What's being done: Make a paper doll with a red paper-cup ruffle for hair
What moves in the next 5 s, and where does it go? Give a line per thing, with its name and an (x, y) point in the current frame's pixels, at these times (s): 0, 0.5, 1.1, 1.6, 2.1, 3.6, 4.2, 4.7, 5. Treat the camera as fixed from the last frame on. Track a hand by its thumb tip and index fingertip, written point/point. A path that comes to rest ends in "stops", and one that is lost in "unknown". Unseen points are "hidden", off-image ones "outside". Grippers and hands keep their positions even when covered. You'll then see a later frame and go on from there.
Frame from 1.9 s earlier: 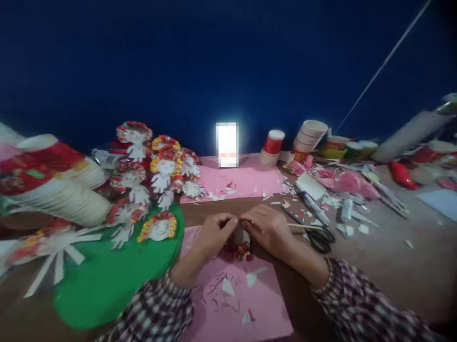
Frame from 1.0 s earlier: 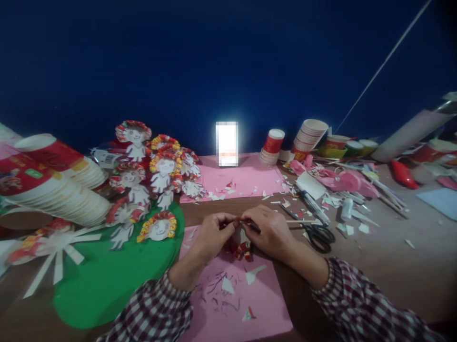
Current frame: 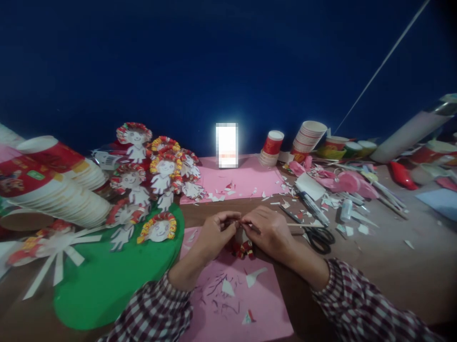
paper-cup doll head with curled red ruffle: (242, 240) (241, 239) (241, 240) (240, 239) (237, 238) (239, 238) (239, 232) stops
thin wooden stick: (288, 224) (289, 226) (288, 227) (288, 226) (288, 228) (286, 225) (267, 218) (279, 219) (289, 221)
left hand: (242, 224)/(242, 217) (240, 223)/(242, 224) (240, 221)/(240, 229) (242, 224)/(241, 226) (242, 224)/(242, 223) (240, 226)/(241, 223) (238, 219)/(236, 217) stops
right hand: (245, 221)/(244, 226) (245, 220)/(245, 223) (244, 222)/(243, 226) (247, 222)/(242, 224) (243, 226)/(241, 227) (243, 224)/(241, 225) (251, 219)/(243, 216) stops

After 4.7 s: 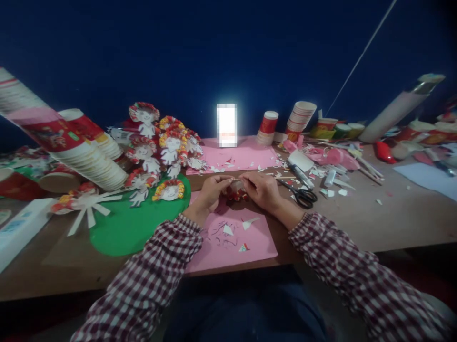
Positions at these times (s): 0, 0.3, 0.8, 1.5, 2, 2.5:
thin wooden stick: (270, 178) (278, 179) (269, 181) (261, 170) (262, 174) (262, 174)
right hand: (244, 180)/(239, 180) (243, 180)/(240, 180) (242, 189)/(241, 189) (248, 194)/(247, 204) unknown

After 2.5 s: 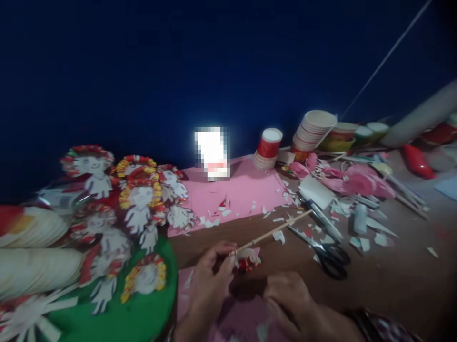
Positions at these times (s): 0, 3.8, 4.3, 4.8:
paper-cup doll head with curled red ruffle: (248, 258) (246, 277) (242, 264) hidden
thin wooden stick: (271, 233) (285, 257) (277, 256) hidden
left hand: (231, 253)/(230, 252) (244, 268)/(237, 252) (235, 246)/(239, 240) unknown

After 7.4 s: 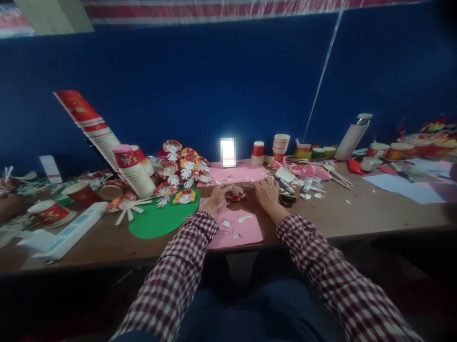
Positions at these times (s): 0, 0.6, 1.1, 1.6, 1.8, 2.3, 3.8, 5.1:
paper-cup doll head with curled red ruffle: hidden (234, 193) (237, 192) (237, 193) (237, 192) (239, 189) (243, 187) (243, 184)
thin wooden stick: (249, 183) (279, 193) stops
right hand: (257, 187)/(253, 186) (238, 186)/(237, 182) (239, 189)/(236, 185) (242, 188)/(239, 185) (242, 190)/(239, 187) (244, 185)/(244, 186) (245, 183)/(249, 184) (244, 184)/(248, 183)

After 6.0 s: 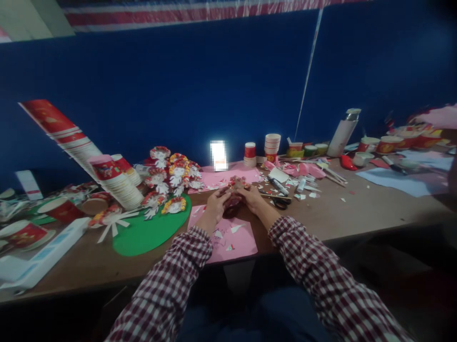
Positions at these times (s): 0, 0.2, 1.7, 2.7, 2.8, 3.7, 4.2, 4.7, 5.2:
paper-cup doll head with curled red ruffle: (236, 189) (235, 190) (237, 191) (235, 191) (236, 191) (228, 195) (231, 193) stops
right hand: (234, 190)/(238, 188) (234, 191)/(236, 189) (232, 193)/(234, 190) (233, 194)/(235, 191) (233, 194)/(235, 192) (231, 199)/(232, 196) (231, 193)/(232, 190) stops

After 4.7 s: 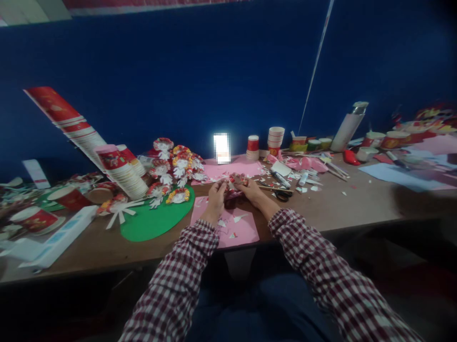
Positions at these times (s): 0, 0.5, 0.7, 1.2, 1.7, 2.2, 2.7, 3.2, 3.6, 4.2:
paper-cup doll head with curled red ruffle: (234, 184) (235, 184) (235, 183) (230, 187) (229, 187) (233, 191) stops
left hand: (229, 182)/(227, 180) (230, 182)/(229, 179) (225, 179)/(226, 180) (232, 186)/(223, 178) (227, 185)/(222, 180) (234, 189)/(231, 185) (235, 190)/(232, 186) (233, 187)/(231, 187) stops

